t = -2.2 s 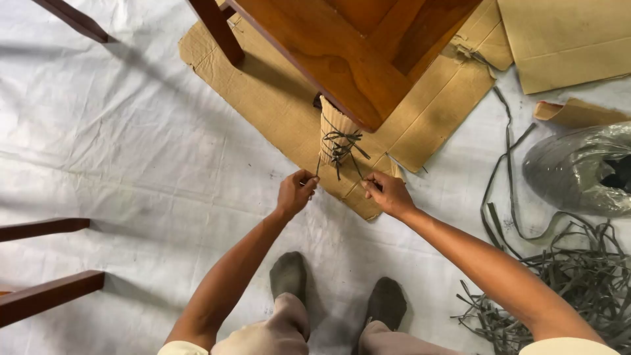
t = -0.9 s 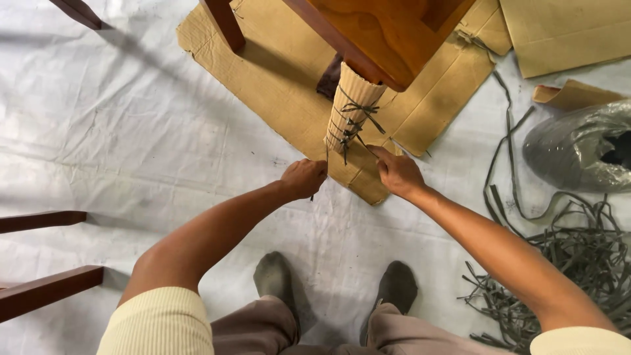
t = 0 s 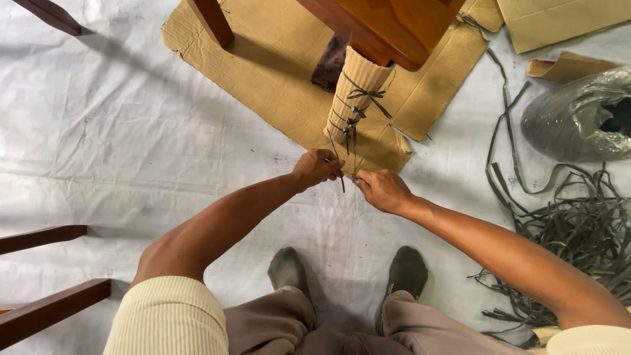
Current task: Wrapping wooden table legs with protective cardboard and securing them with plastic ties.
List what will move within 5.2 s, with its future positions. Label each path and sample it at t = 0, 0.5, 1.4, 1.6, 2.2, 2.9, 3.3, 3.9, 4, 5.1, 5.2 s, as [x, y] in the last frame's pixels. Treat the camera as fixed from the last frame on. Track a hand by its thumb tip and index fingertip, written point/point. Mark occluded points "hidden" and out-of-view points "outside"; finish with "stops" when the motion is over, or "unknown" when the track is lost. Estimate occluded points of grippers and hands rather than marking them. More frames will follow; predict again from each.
dark plastic tie: [342, 158] [345, 165] [345, 171] [347, 169] [342, 164] [343, 156] [343, 151] [341, 152] [341, 153] [351, 148] [352, 146]
left hand: [340, 165]/[339, 167] [349, 165]/[344, 170] [352, 170]/[347, 172] [349, 172]/[347, 172] [334, 190]/[339, 186] [333, 164]/[337, 159] [339, 162]/[340, 158] [338, 159]/[343, 151] [339, 159]/[344, 149] [336, 158]/[336, 156] [334, 156]/[334, 155]
right hand: [358, 182]/[361, 187] [347, 187]/[352, 197] [344, 185]/[352, 172] [359, 179]/[354, 166] [355, 164]/[342, 159] [351, 162]/[349, 161] [348, 156]/[346, 151] [349, 161]/[347, 161] [348, 161]/[346, 160] [366, 150]/[367, 144] [370, 148]/[372, 143]

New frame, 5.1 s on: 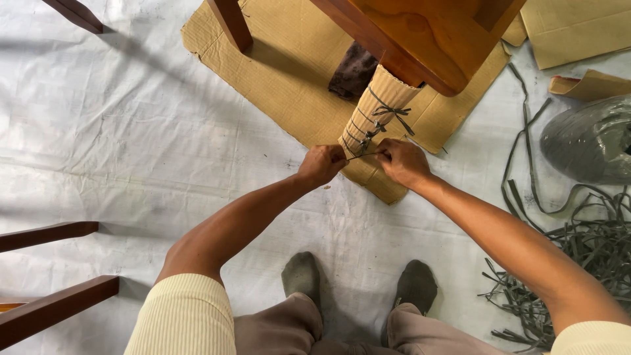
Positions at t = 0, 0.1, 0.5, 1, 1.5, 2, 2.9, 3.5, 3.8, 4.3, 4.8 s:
dark plastic tie: [361, 155] [361, 153] [359, 149] [354, 148] [355, 150] [354, 148] [354, 158] [349, 158] [352, 155] [349, 147] [352, 149]
left hand: [345, 164]/[345, 162] [343, 162]/[343, 161] [335, 157]/[337, 157] [338, 158]/[345, 153] [338, 157]/[345, 160] [333, 152]/[339, 159] [349, 172]/[352, 175] [344, 154]/[343, 156] [350, 156]/[349, 156] stops
right hand: [376, 157]/[377, 152] [380, 155]/[381, 150] [383, 152]/[382, 147] [367, 153]/[369, 148] [361, 158]/[367, 152] [367, 156]/[367, 153] [358, 155]/[355, 149] [357, 162]/[352, 158] [355, 162]/[352, 159] [356, 157]/[355, 158] [355, 157]/[359, 153]

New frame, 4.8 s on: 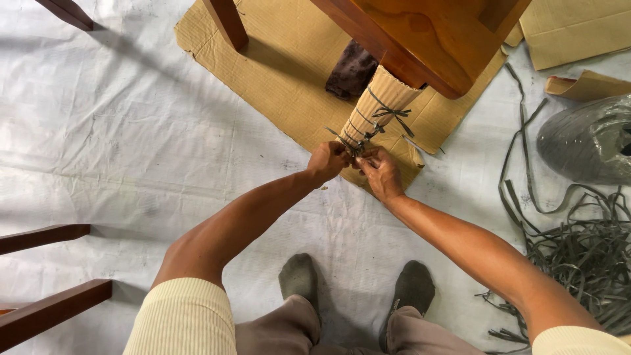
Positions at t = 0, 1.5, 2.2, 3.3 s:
left hand: [349, 155]/[353, 159] [344, 159]/[349, 155] [348, 158]/[348, 155] [342, 155]/[339, 156]
right hand: [354, 158]/[358, 153] [356, 163]/[352, 158] [356, 165]/[357, 160] [367, 152]/[368, 156]

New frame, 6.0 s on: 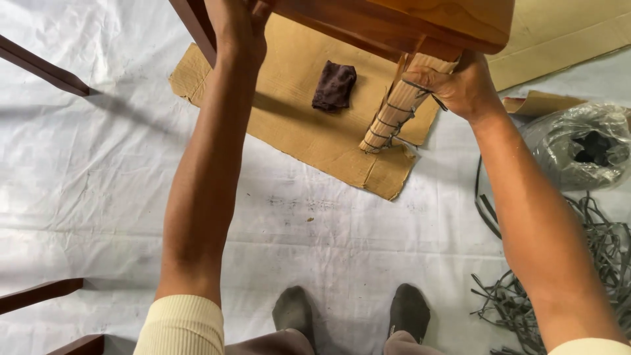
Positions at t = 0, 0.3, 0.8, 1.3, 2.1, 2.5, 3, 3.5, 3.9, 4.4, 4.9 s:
wooden table: [375, 18] [375, 18] [380, 19] [392, 19] [393, 11] [397, 12] [411, 29] [411, 55] [428, 49] [428, 49] [416, 51]
large flat cardboard sheet: [311, 84] [311, 84] [311, 84] [309, 86] [309, 89] [308, 87] [339, 103] [361, 121] [356, 115] [348, 120] [356, 121]
dark plastic tie: [374, 147] [381, 147] [382, 144] [381, 137] [384, 125] [392, 129] [450, 133] [466, 139] [459, 139] [444, 137] [443, 138]
left hand: outside outside [210, 53]/[192, 50] [250, 116]/[240, 122] [228, 101]/[231, 115] [229, 114]/[228, 125] [282, 166]/[286, 175] [302, 194]/[308, 211] [306, 181]/[296, 153] [243, 179]/[228, 166] [241, 172]/[224, 178]
right hand: [410, 76]/[419, 45] [429, 81]/[435, 55] [407, 89]/[444, 59] [429, 85]/[475, 57] [431, 89]/[479, 56] [431, 78]/[484, 57] [520, 71]/[548, 45] [514, 103]/[555, 77] [447, 135]/[471, 113] [368, 126]/[379, 93] [270, 150]/[310, 117]

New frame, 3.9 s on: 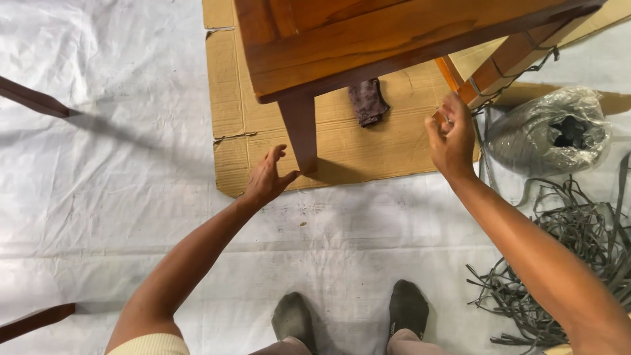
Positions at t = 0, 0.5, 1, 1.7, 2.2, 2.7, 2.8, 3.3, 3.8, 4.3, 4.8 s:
wooden table: [404, 35] [404, 35] [392, 35] [383, 47] [370, 69] [360, 58] stops
large flat cardboard sheet: [340, 104] [334, 109] [342, 109] [333, 125] [284, 142] [383, 154] stops
dark plastic tie: [439, 120] [420, 121] [422, 120] [431, 124] [438, 119] [460, 122] stops
left hand: [296, 172]/[284, 145] [235, 175]/[219, 164] [232, 169]/[216, 176] [214, 169]/[215, 185] [238, 196]/[238, 211] [258, 187]/[250, 180] [286, 203]/[282, 202] [381, 218]/[383, 214] [406, 210]/[411, 188] [391, 214]/[405, 187] [390, 214]/[406, 187]
right hand: [429, 117]/[451, 93] [347, 115]/[355, 81] [255, 145]/[292, 109] [269, 152]/[285, 123] [290, 169]/[303, 177] [319, 190]/[324, 170] [337, 207]/[335, 188] [428, 222]/[427, 214] [477, 161]/[489, 139] [495, 134]/[519, 111] [501, 141]/[511, 121]

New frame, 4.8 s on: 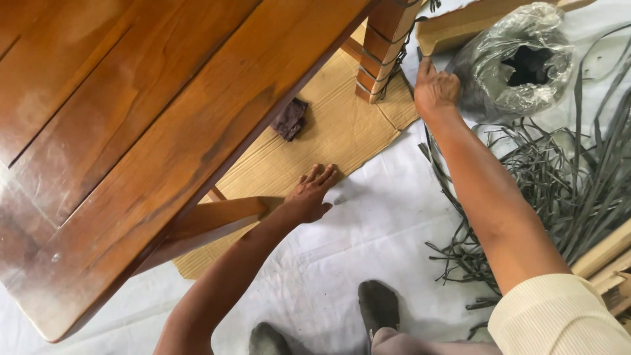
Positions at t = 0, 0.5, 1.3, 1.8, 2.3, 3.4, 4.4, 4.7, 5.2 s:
folded cardboard strip: [473, 22] [481, 11] [449, 35] [453, 21] [449, 25] [191, 260] [192, 219] [192, 217] [174, 221]
left hand: [327, 207]/[336, 172] [328, 205]/[334, 170] [328, 206]/[331, 179] [322, 221]/[325, 192] [322, 218]/[324, 190] [232, 262]/[145, 224] [245, 215]/[172, 158] [237, 223]/[181, 158] [230, 220]/[144, 173]
right hand: [426, 82]/[431, 55] [418, 73]/[430, 33] [421, 113]/[428, 78] [401, 90]/[407, 76] [457, 73]/[453, 62] [217, 272]/[218, 238] [168, 255]/[166, 192] [169, 245]/[172, 179] [151, 249]/[152, 207]

